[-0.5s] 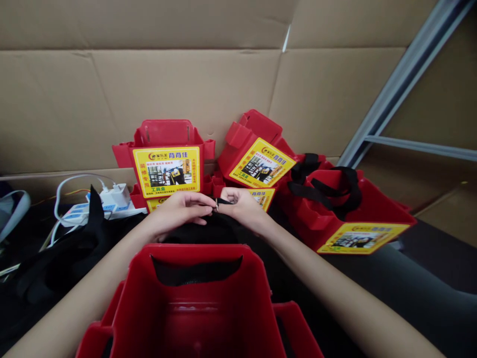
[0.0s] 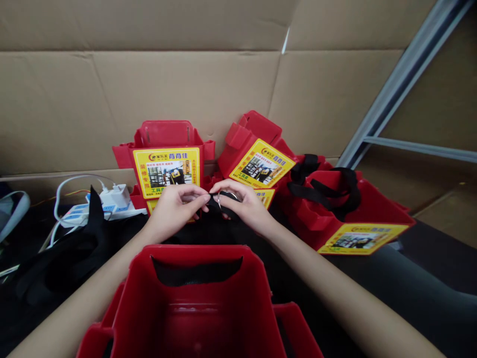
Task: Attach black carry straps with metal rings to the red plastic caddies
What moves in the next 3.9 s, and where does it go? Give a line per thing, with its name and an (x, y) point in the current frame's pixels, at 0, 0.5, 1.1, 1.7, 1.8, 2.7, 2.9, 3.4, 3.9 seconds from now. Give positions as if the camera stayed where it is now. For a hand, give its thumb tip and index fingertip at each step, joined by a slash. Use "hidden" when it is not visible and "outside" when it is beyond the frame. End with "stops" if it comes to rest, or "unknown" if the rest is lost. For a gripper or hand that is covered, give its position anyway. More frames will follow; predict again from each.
black carry strap: (213, 204) (208, 194) (211, 205) (217, 210) (216, 210) (207, 207) (207, 209) (206, 206) (214, 196)
metal ring: (223, 199) (244, 201) (222, 208) (223, 203) (223, 201) (224, 197) (222, 198) (219, 200) (243, 172)
left hand: (211, 197)/(211, 199) (182, 188)/(179, 190) (213, 210)/(209, 207) (216, 212)/(203, 214) (214, 211)/(201, 213) (195, 209)/(185, 210) (196, 214)/(184, 212) (212, 215)/(216, 199) (208, 195)/(218, 209)
right hand: (215, 197)/(212, 194) (235, 204)/(238, 198) (215, 212)/(202, 194) (222, 205)/(222, 193) (224, 205)/(224, 191) (223, 198)/(216, 187) (220, 199)/(213, 188) (218, 205)/(215, 190) (242, 169)/(240, 160)

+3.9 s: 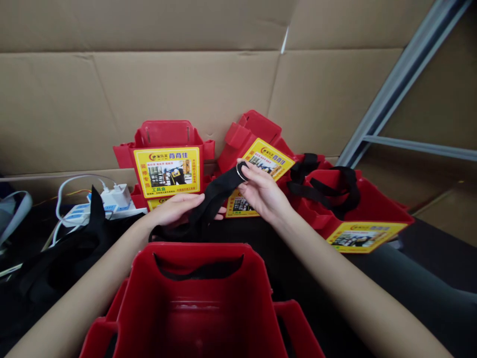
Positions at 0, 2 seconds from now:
black carry strap: (215, 195) (221, 210)
metal ring: (243, 171) (235, 178)
left hand: (208, 194)/(218, 207) (214, 239)/(207, 242)
right hand: (242, 168)/(240, 158) (222, 187)/(214, 184)

